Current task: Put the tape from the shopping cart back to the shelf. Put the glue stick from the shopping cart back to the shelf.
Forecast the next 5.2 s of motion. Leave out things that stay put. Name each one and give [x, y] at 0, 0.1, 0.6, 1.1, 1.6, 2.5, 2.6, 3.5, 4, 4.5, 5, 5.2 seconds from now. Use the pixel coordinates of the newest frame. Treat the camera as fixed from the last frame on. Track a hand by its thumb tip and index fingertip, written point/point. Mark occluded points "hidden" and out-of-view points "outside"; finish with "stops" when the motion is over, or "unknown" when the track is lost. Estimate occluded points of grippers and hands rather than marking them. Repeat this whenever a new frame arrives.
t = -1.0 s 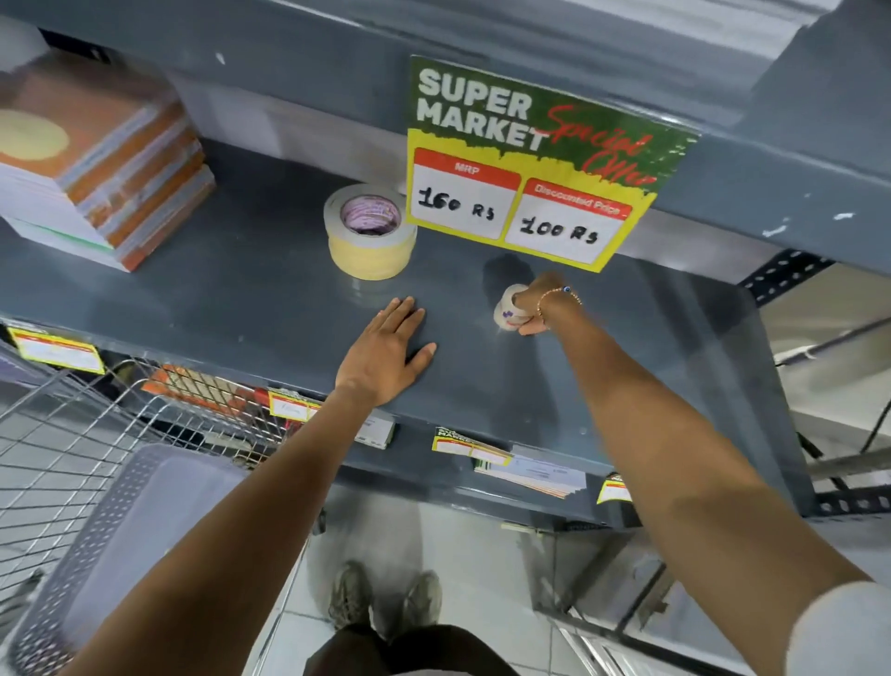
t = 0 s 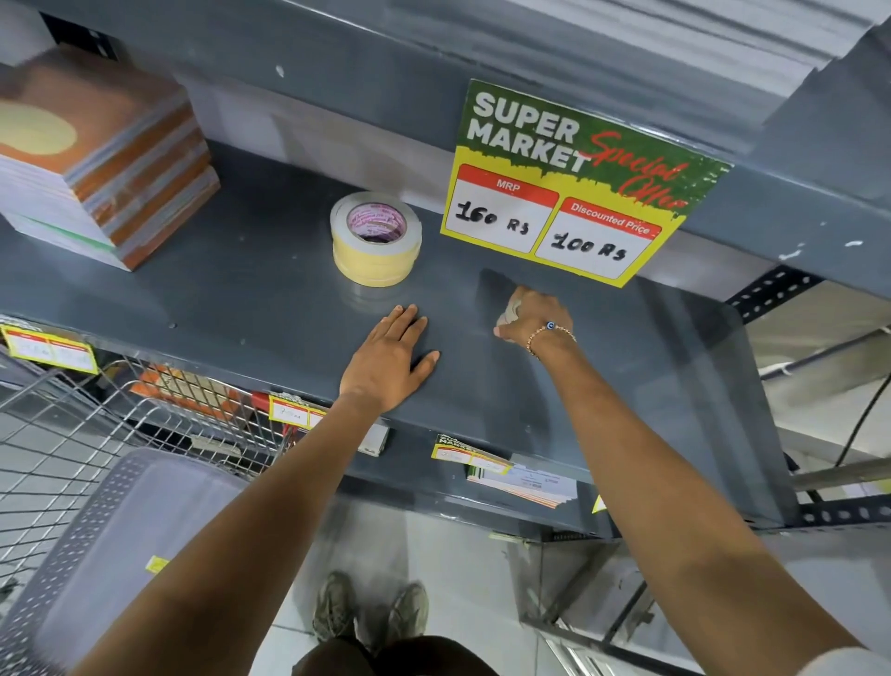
blue glue stick with yellow cap: hidden hidden hidden hidden hidden hidden hidden hidden outside [41, 532] [504, 404] [629, 389]
blue glue stick with yellow cap: hidden hidden hidden hidden hidden hidden hidden hidden [129, 631] [106, 516] [545, 407] [685, 433]
left hand: [434, 348]/[421, 311] [434, 348]/[420, 311] [433, 348]/[420, 311] [433, 349]/[420, 312] [435, 351]/[423, 310] outside outside outside/[76, 655] [89, 671]/[96, 648] [122, 533]/[122, 527] [500, 421]/[496, 393] [612, 406]/[604, 386]
right hand: [498, 334]/[512, 311] [496, 330]/[512, 309] [500, 317]/[506, 298] [508, 320]/[509, 295] [519, 287]/[544, 261] [94, 593]/[96, 585] [103, 613]/[116, 601] [135, 643]/[147, 620] [152, 633]/[169, 614] [125, 509]/[117, 511] [522, 396]/[528, 392] [644, 411]/[649, 410]

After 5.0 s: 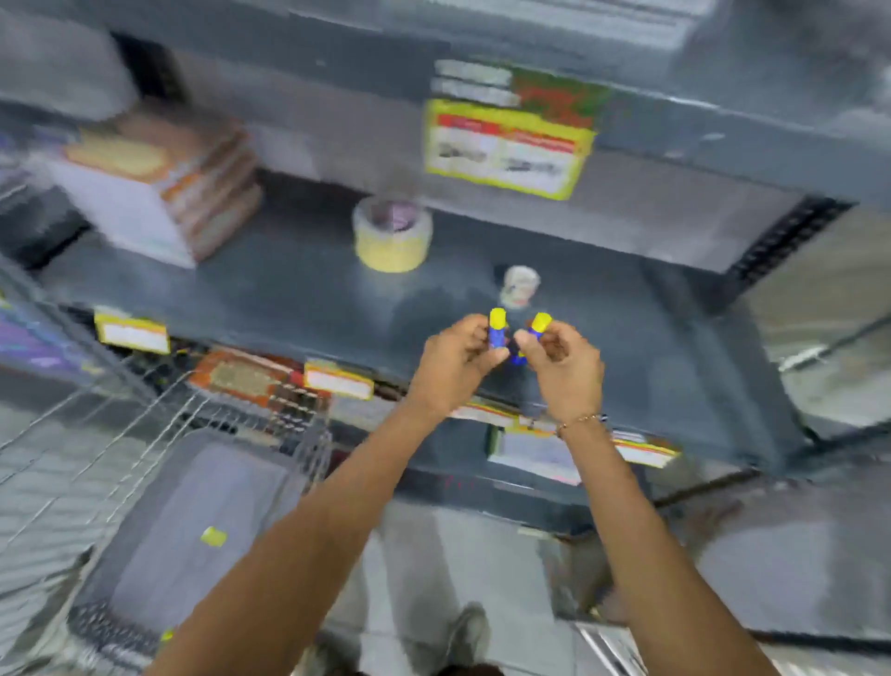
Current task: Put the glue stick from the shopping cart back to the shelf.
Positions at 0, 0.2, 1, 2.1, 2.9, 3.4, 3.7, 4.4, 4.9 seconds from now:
blue glue stick with yellow cap: [497, 329] [595, 318] [649, 319] stops
blue glue stick with yellow cap: [533, 334] [649, 350] [687, 329] [682, 335] stops
blue glue stick with yellow cap: hidden hidden hidden hidden [159, 642] [188, 610] [189, 591] [373, 331] [646, 347]
blue glue stick with yellow cap: hidden hidden hidden hidden [167, 631] [191, 608] [190, 581] [400, 328] [734, 381]
left hand: [500, 357]/[496, 336] [601, 345]/[593, 330] [649, 335]/[639, 328] [600, 361]/[588, 346] [133, 632]/[129, 645] [181, 624]/[176, 617] [190, 591]/[188, 595] [380, 341]/[372, 323] [652, 357]/[646, 346]
right hand: [517, 335]/[523, 334] [627, 344]/[632, 343] [671, 341]/[676, 337] [649, 360]/[640, 353] [178, 548]/[189, 542] [204, 607]/[213, 603] [194, 597]/[207, 596] [401, 346]/[402, 333] [707, 389]/[715, 384]

